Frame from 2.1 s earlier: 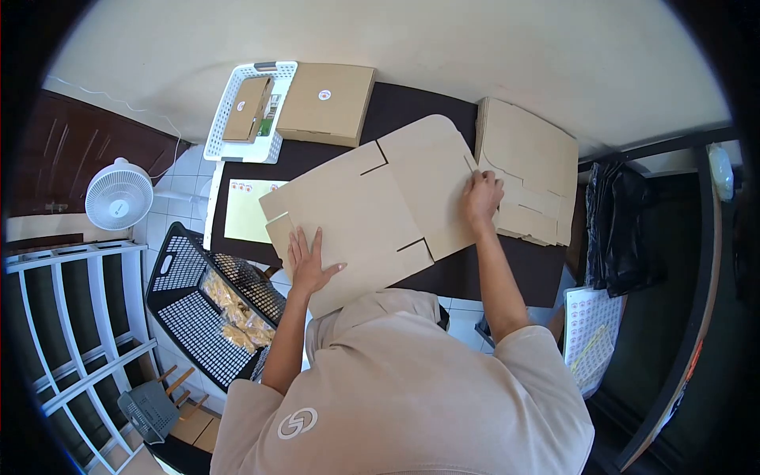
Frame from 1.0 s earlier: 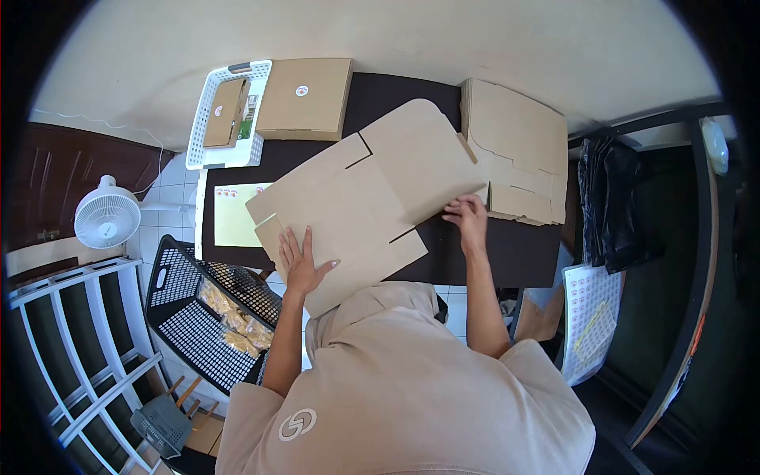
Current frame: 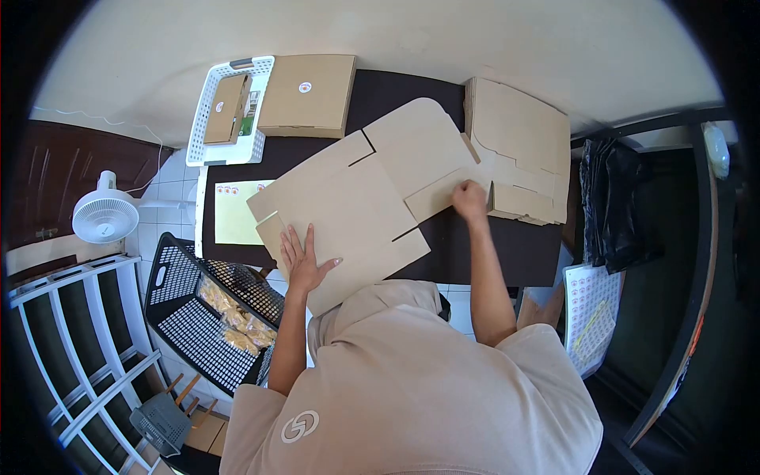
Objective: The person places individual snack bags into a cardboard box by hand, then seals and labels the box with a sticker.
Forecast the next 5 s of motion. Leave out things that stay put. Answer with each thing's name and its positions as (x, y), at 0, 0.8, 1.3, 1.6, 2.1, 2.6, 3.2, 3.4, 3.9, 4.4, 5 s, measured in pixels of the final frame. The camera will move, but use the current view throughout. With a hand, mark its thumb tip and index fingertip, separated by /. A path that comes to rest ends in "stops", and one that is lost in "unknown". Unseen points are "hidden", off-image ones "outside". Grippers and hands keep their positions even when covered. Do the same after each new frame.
brown folding cardboard mailer box: (372, 204) (369, 201) (370, 208) (369, 208) (366, 211) (367, 208) (365, 193) (365, 197) (357, 198) (359, 199) (364, 206)
right hand: (459, 186)/(461, 189) (371, 121)/(385, 105) (373, 174)/(388, 146) (394, 153)/(412, 128) (417, 131)/(432, 111) (421, 198)/(431, 181) (400, 212)/(410, 189) (392, 219)/(399, 197) (394, 218)/(399, 195) (398, 213)/(403, 196) (407, 237)/(409, 230)

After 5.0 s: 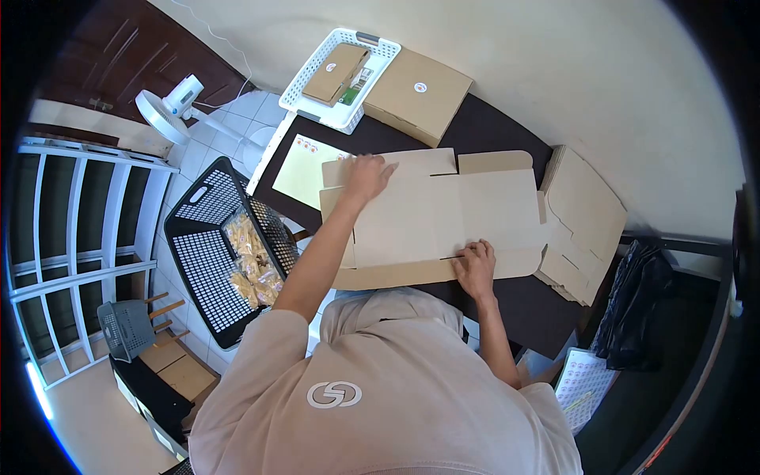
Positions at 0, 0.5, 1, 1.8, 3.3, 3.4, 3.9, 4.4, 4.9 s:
left hand: (393, 178)/(382, 164) (403, 181)/(391, 162) (443, 207)/(431, 179) (420, 204)/(405, 182) (382, 192)/(365, 171) (381, 188)/(364, 168) (372, 174)/(357, 156) (353, 285)/(341, 274) (379, 298)/(376, 285)
right hand: (457, 261)/(462, 256) (461, 249)/(467, 247) (463, 245)/(469, 246) (462, 226)/(466, 221) (383, 181)/(411, 153) (385, 180)/(411, 153) (442, 154)/(441, 156) (453, 273)/(454, 294) (456, 276)/(456, 280)

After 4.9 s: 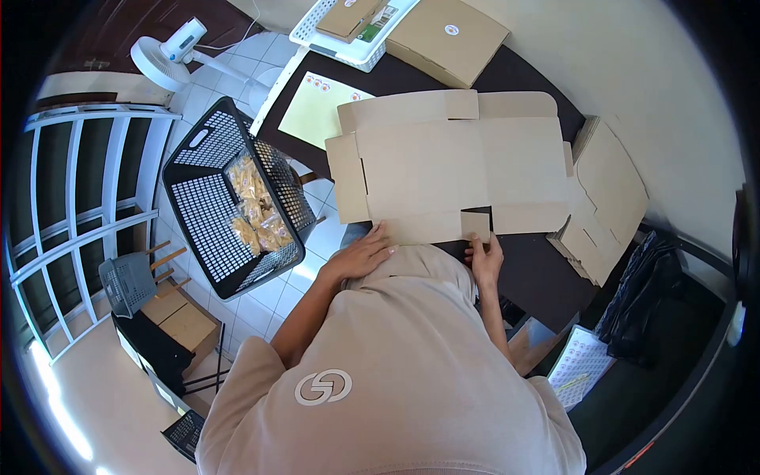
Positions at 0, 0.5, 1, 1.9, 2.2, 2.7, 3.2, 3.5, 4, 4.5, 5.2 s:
brown folding cardboard mailer box: (448, 165) (449, 164) (450, 166) (450, 167) (454, 154) (447, 117) (446, 128) (445, 127) (423, 127) stops
left hand: (391, 251)/(388, 237) (389, 233)/(378, 219) (358, 230)/(351, 209) (344, 194)/(340, 192) (334, 208)/(337, 198) (427, 237)/(426, 248) (416, 234)/(409, 233) (414, 222)/(416, 198) (413, 248)/(412, 243) (347, 229)/(364, 209) (396, 227)/(394, 200)
right hand: (474, 235)/(473, 238) (435, 238)/(444, 233) (488, 227)/(500, 216) (566, 170)/(567, 170) (595, 166)/(592, 166) (476, 128)/(481, 105) (491, 228)/(505, 222) (499, 227)/(499, 224) (482, 216)/(483, 210) (470, 218)/(469, 209) (478, 221)/(480, 204)

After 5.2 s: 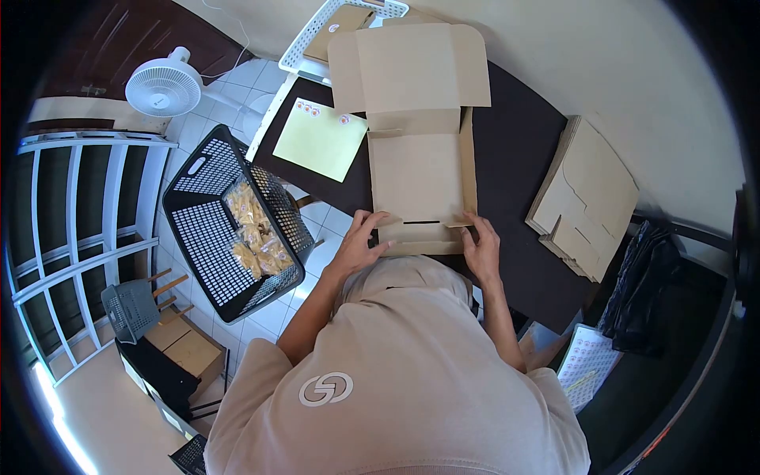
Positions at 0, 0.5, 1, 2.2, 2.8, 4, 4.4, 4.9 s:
brown folding cardboard mailer box: (414, 142) (417, 145) (418, 145) (422, 133) (423, 130) (445, 158) (456, 156) (450, 151)
left hand: (390, 241)/(386, 215) (374, 249)/(375, 226) (375, 256)/(387, 227) (402, 216)/(390, 195) (408, 231)/(403, 220) (381, 214)/(382, 182) (397, 209)/(390, 179) (406, 162)/(401, 147)
right hand: (468, 230)/(469, 213) (465, 228)/(465, 220) (466, 228)/(466, 223) (467, 225)/(486, 189) (435, 229)/(434, 220) (507, 135)/(507, 133) (516, 136)/(513, 133) (498, 154)/(498, 151)

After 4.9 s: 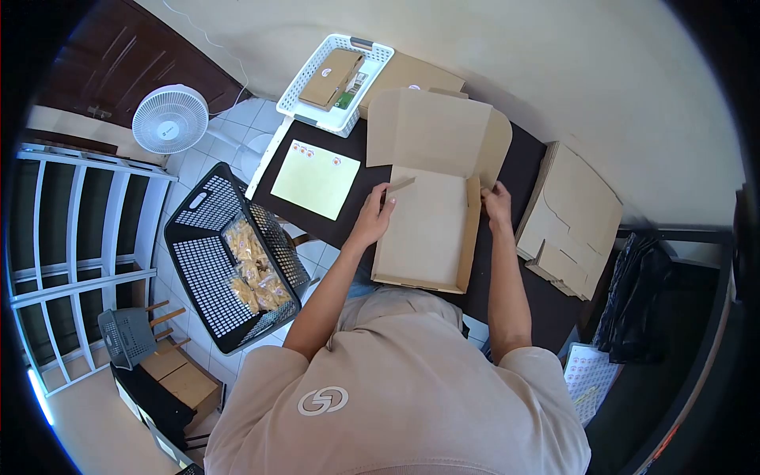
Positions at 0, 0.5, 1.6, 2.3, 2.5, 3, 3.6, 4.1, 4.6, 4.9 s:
brown folding cardboard mailer box: (433, 188) (431, 186) (422, 169) (423, 164) stops
clear zip bag of yellow snack sticks: hidden hidden hidden hidden hidden hidden (274, 286) (240, 263) (240, 274) (283, 283)
left hand: (394, 200)/(389, 185) (389, 212)/(381, 190) (378, 210)/(371, 185) (349, 212)/(346, 199) (302, 244)/(306, 235) (251, 291)/(246, 284) (267, 285)/(261, 282) (224, 268)/(225, 266) (214, 276)/(221, 272) (246, 276)/(258, 275)
right hand: (480, 187)/(481, 184) (472, 191)/(476, 188) (459, 173)/(463, 172) (478, 189)/(474, 189) (487, 205)/(485, 206) (497, 185)/(501, 187) (417, 256)/(417, 255) (301, 255)/(306, 251) (245, 283)/(244, 266) (289, 298)/(283, 277)

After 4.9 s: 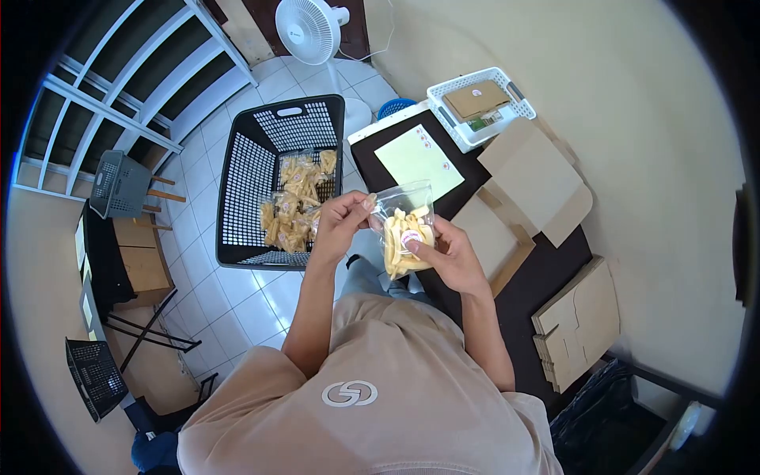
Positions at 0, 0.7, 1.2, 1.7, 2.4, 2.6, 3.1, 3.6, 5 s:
clear zip bag of yellow snack sticks: (405, 230) (463, 236) (436, 261) (418, 275) (417, 232) (455, 231) (455, 244) (478, 265) (445, 247)
left hand: (368, 202)/(377, 209) (458, 196)/(460, 207) (455, 228)/(449, 236) (438, 235)/(432, 246) (392, 197)/(402, 206) (411, 211)/(422, 211) (448, 259)/(451, 244) (363, 236)/(364, 231) (295, 238)/(297, 230)
right hand: (411, 246)/(410, 225) (469, 251)/(474, 226) (468, 244)/(462, 238) (441, 246)/(439, 256) (435, 257)/(447, 236) (456, 242)/(460, 227) (459, 243)/(460, 233) (481, 263)/(487, 250) (441, 285)/(457, 278)

